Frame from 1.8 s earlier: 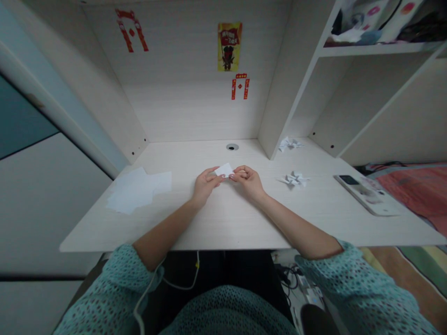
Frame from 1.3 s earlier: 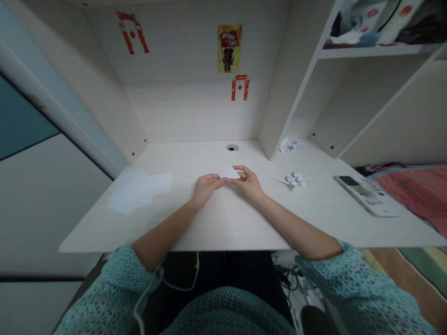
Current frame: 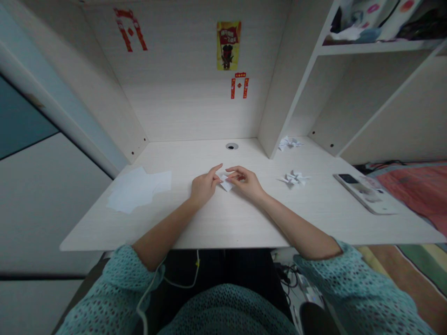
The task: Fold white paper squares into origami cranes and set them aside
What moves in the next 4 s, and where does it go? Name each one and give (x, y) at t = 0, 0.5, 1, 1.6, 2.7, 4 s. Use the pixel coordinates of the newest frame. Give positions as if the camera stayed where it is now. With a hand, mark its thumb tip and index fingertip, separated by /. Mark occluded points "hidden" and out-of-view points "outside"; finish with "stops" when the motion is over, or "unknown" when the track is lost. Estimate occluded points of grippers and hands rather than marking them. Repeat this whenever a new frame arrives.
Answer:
folded white paper: (225, 181) (222, 185) (225, 174) (227, 171) stops
right hand: (228, 179)/(227, 171) (226, 184)/(226, 180) (233, 174)/(228, 169) (229, 176)/(229, 176) (230, 175)/(230, 174) (231, 174)/(238, 173)

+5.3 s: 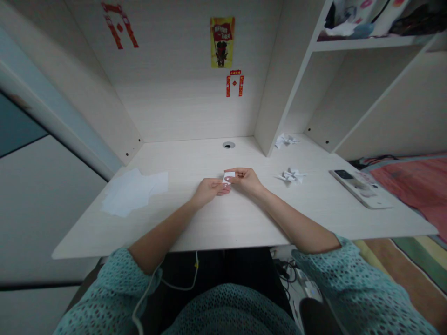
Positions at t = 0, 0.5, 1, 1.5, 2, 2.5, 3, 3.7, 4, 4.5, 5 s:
folded white paper: (228, 177) (226, 177) (225, 177) (220, 175) (222, 179) (221, 175) (222, 174) (218, 174) (216, 174) (219, 177) (219, 178)
left hand: (229, 184)/(229, 186) (228, 183)/(227, 187) (227, 183)/(225, 188) (223, 177)/(222, 183) (223, 178)/(223, 182) (220, 175)/(222, 179) (220, 174)/(221, 178) (215, 169)/(220, 173) (212, 168)/(217, 171) (218, 172)/(222, 174) (216, 173)/(218, 168)
right hand: (226, 179)/(225, 173) (226, 178)/(225, 172) (227, 176)/(227, 163) (225, 176)/(224, 168) (225, 178)/(224, 173) (224, 179)/(223, 171) (230, 173)/(225, 167) (223, 181)/(220, 174) (222, 184)/(218, 179) (225, 177)/(226, 175) (224, 177)/(227, 180)

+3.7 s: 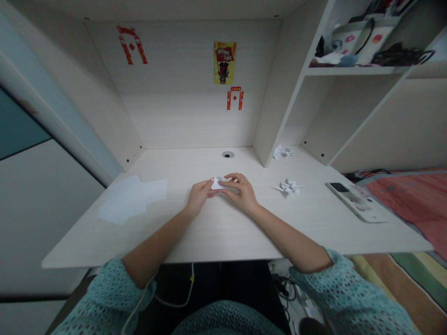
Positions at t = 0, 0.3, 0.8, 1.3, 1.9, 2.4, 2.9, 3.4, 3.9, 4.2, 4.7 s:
folded white paper: (217, 183) (216, 183) (218, 187) (218, 188) (217, 187) (222, 191) (225, 187) (223, 191) (224, 192) (225, 190) (219, 185)
left hand: (215, 179)/(219, 182) (211, 177)/(216, 180) (217, 181)/(221, 183) (215, 182)/(218, 178) (212, 178)/(218, 182) (216, 181)/(223, 186) (226, 191)/(226, 179) (219, 182)/(226, 183) (219, 181)/(225, 184) (224, 187)/(224, 179) (224, 192)/(221, 175)

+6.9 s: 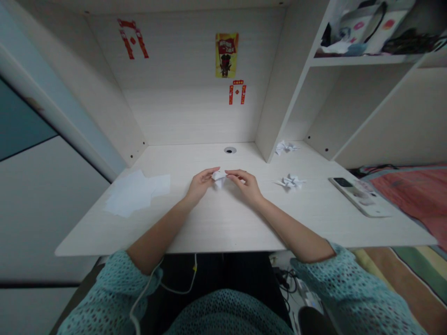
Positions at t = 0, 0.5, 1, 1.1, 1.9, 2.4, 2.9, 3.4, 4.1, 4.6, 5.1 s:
folded white paper: (219, 177) (220, 181) (223, 181) (223, 181) (225, 181) (226, 182) (228, 175) (224, 182) stops
left hand: (218, 179)/(219, 169) (222, 185)/(223, 173) (218, 180)/(226, 172) (218, 180)/(226, 172) (223, 184)/(225, 177) (222, 182)/(225, 179) (226, 184)/(222, 167) (225, 182)/(229, 181) (225, 184)/(228, 183) (223, 182)/(226, 179) (227, 186)/(227, 184)
right hand: (230, 177)/(226, 173) (224, 185)/(222, 177) (226, 183)/(223, 176) (226, 182)/(223, 177) (228, 181)/(224, 171) (227, 181)/(224, 172) (230, 177)/(228, 168) (229, 182)/(223, 173) stops

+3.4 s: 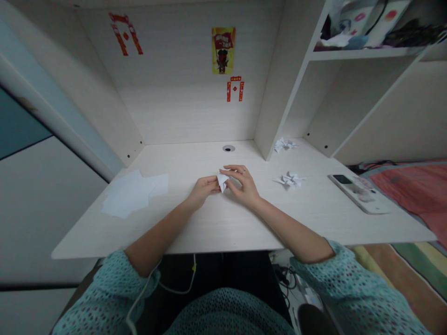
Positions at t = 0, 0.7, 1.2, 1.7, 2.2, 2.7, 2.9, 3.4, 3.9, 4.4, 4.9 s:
left hand: (223, 182)/(227, 180) (223, 183)/(227, 182) (221, 181)/(225, 178) (225, 185)/(225, 183) (220, 179)/(220, 177) (223, 183)/(222, 176) (223, 182)/(224, 182) (222, 180)/(223, 181) (221, 179)/(222, 182) (219, 176)/(220, 182) (216, 174)/(219, 179)
right hand: (228, 181)/(221, 172) (226, 184)/(218, 177) (226, 182)/(224, 176) (226, 183)/(225, 181) (225, 182)/(225, 180) (226, 178)/(226, 176) (226, 179)/(226, 176) (226, 179)/(225, 177) (224, 181)/(223, 179) (223, 181)/(224, 188) (220, 182)/(219, 192)

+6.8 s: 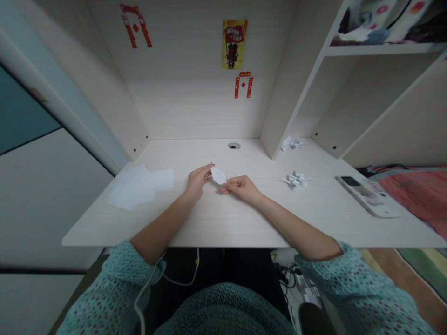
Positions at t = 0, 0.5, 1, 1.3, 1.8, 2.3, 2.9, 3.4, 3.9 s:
folded white paper: (219, 175) (228, 166) (222, 174) (224, 175) (223, 173) (223, 172) (225, 176) (222, 173) (222, 173)
left hand: (212, 165)/(214, 166) (221, 168)/(224, 171) (223, 171)/(225, 174) (226, 174)/(227, 176) (222, 171)/(223, 172) (224, 172)/(223, 171) stops
right hand: (224, 185)/(220, 186) (236, 174)/(232, 165) (227, 182)/(227, 172) (227, 182)/(227, 173) (233, 176)/(228, 174) (228, 178)/(228, 174) (225, 185)/(227, 174) (230, 177)/(231, 179) (230, 176)/(230, 179)

